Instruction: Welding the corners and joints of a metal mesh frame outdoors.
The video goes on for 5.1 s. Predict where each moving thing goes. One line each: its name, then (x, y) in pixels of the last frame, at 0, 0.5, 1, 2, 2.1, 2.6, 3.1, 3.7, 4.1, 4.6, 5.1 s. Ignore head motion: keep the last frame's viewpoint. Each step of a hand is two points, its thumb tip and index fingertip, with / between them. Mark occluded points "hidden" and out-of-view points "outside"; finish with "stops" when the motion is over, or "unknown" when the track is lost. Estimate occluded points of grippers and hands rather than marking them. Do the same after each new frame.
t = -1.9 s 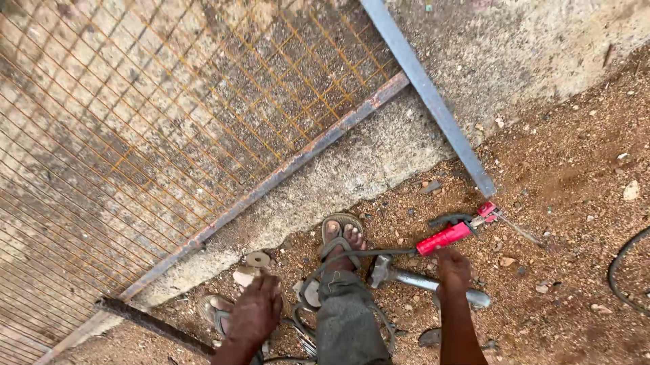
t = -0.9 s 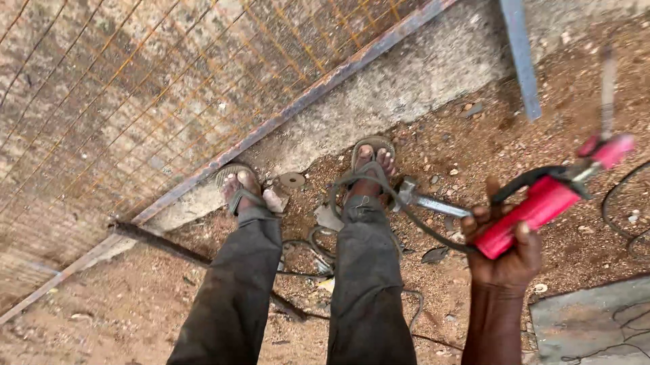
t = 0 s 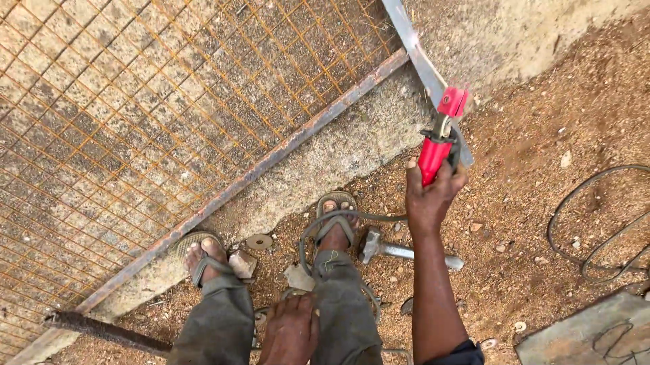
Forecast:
red welding electrode holder: (440, 142) (427, 164) (408, 150) (422, 137) (423, 145) (409, 148) stops
left hand: (314, 318)/(312, 298) (314, 306)/(309, 285) (302, 297)/(296, 278) (436, 223)/(398, 181) (442, 211)/(403, 171) (438, 203)/(400, 164) stops
right hand: (413, 165)/(440, 157) (413, 186)/(437, 173) (405, 169)/(424, 154) (404, 167)/(432, 156) (417, 163)/(445, 156) (427, 163)/(440, 154) (439, 161)/(449, 155) stops

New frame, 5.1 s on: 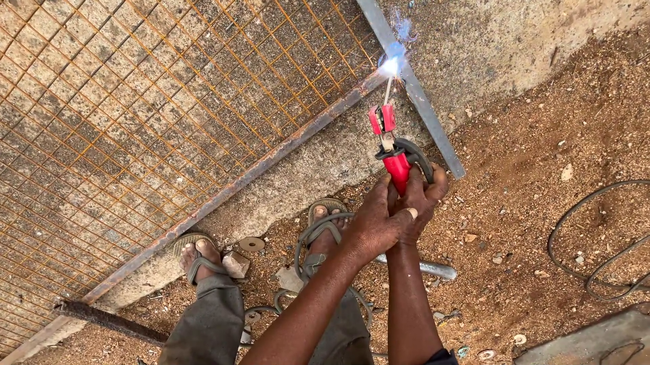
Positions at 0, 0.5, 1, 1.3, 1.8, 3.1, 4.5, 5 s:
red welding electrode holder: (392, 153) (392, 150) (394, 153) (394, 151) (396, 151) (513, 247) outside outside
left hand: (412, 213)/(383, 174) (413, 210)/(384, 171) (416, 212)/(386, 173) (416, 210)/(386, 173) (415, 211)/(387, 173) (367, 208)/(357, 177) outside outside
right hand: (417, 171)/(433, 165) (417, 166)/(431, 163) (419, 170)/(434, 166) (419, 168)/(434, 164) (420, 169)/(436, 164) (474, 287)/(474, 261) outside outside

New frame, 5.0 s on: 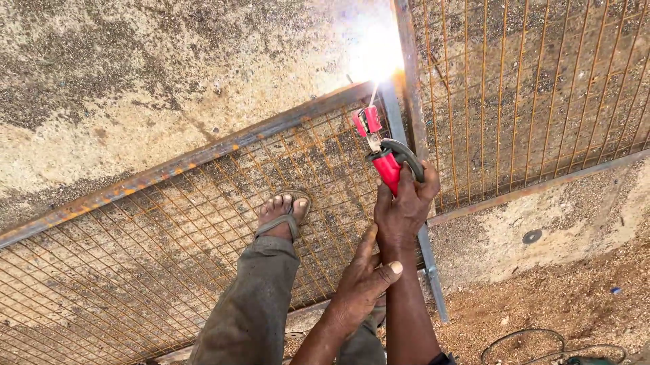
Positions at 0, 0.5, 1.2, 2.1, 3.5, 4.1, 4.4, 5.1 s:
red welding electrode holder: (382, 156) (381, 156) (383, 160) (381, 156) (382, 156) (382, 159) (382, 159) (424, 263)
left hand: (397, 262)/(371, 231) (397, 258)/(372, 231) (399, 259)/(373, 233) (398, 258)/(373, 231) (400, 255)/(372, 232) (401, 257)/(373, 233) (400, 258)/(372, 234) (279, 273)/(271, 243)
right hand: (383, 182)/(403, 163) (384, 181)/(403, 161) (384, 182)/(405, 167) (383, 181)/(404, 163) (384, 180)/(405, 164) (384, 182)/(405, 166) (384, 185)/(405, 166) (406, 283)/(438, 271)

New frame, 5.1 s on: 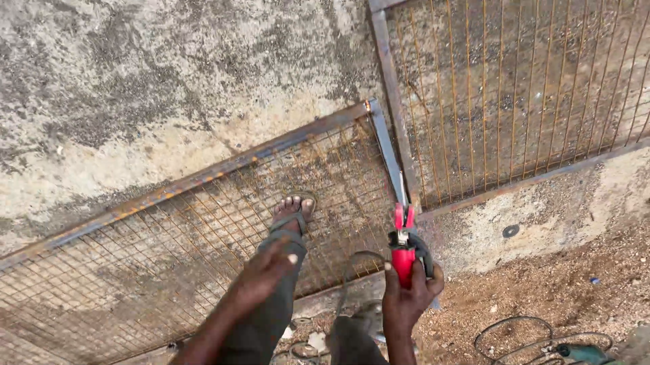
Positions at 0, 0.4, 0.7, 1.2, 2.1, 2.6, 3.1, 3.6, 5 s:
red welding electrode holder: (403, 248) (369, 285) (320, 341) (333, 239) (330, 131) (327, 134) (329, 130) (339, 137) (346, 61)
left hand: (290, 256)/(283, 234) outside/(29, 359) (36, 245)/(38, 220) (240, 236)/(247, 214) (255, 148)/(246, 123) (251, 150)/(248, 125) (263, 143)/(253, 123) (267, 136)/(268, 127) (260, 105)/(253, 102)
right hand: (389, 263)/(414, 254) (348, 302)/(371, 293) (294, 354)/(314, 339) (314, 242)/(323, 237) (317, 124)/(314, 125) (315, 126)/(313, 128) (319, 121)/(316, 124) (333, 135)/(328, 131) (326, 57)/(328, 63)

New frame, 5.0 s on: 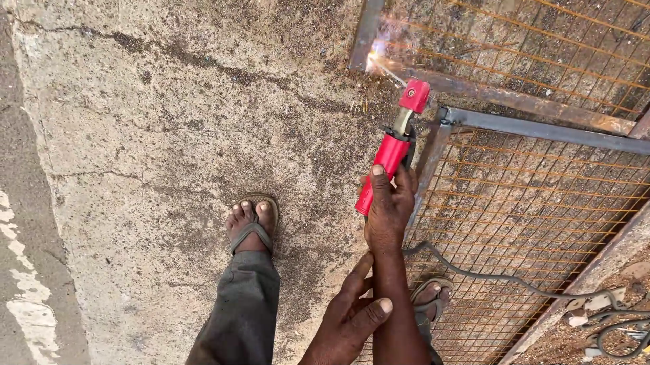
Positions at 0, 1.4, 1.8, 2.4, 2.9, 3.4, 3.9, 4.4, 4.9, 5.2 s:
red welding electrode holder: (394, 145) (393, 146) (391, 148) (388, 149) (387, 149) (385, 150) (438, 174) (434, 181) (430, 176) (426, 176)
left hand: (386, 298)/(368, 261) (388, 291)/(371, 260) (387, 292)/(370, 260) (385, 292)/(369, 262) (384, 294)/(367, 261) (385, 290)/(365, 262) (397, 306)/(380, 267) (413, 315)/(392, 276) (409, 312)/(391, 278) (403, 308)/(387, 277)
right hand: (379, 169)/(382, 159) (380, 169)/(379, 160) (378, 171)/(380, 160) (374, 173)/(380, 161) (372, 173)/(379, 162) (371, 175)/(377, 163) (415, 201)/(430, 188) (432, 209)/(454, 190) (426, 206)/(453, 188) (422, 206)/(448, 186)

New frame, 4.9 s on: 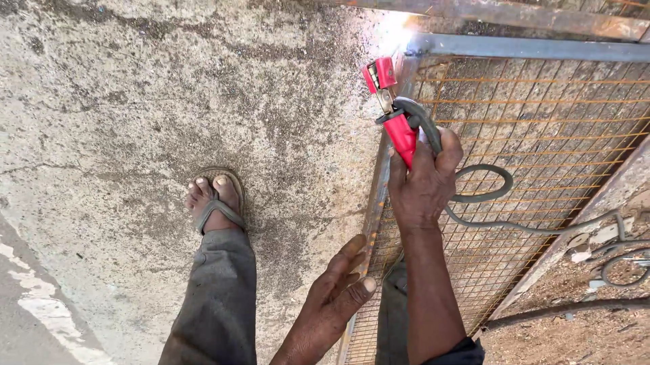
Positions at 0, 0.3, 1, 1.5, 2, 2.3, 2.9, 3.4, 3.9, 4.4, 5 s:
red welding electrode holder: (395, 120) (391, 120) (392, 116) (391, 120) (390, 121) (390, 122) (393, 117) (393, 121) (392, 120) outside outside
left hand: (371, 276)/(360, 240) (365, 273)/(356, 239) (363, 273)/(354, 238) (360, 270)/(353, 238) (362, 272)/(355, 240) (362, 271)/(355, 239) (361, 271)/(354, 239) (358, 270)/(353, 240) (363, 266)/(355, 234) (332, 334)/(323, 286) (510, 297)/(480, 268)
right hand: (395, 156)/(421, 131) (390, 157)/(416, 129) (392, 152)/(417, 128) (390, 153)/(417, 131) (389, 154)/(417, 133) (388, 155)/(416, 135) (393, 152)/(419, 129) (390, 154)/(417, 133) (390, 157)/(417, 134) outside outside

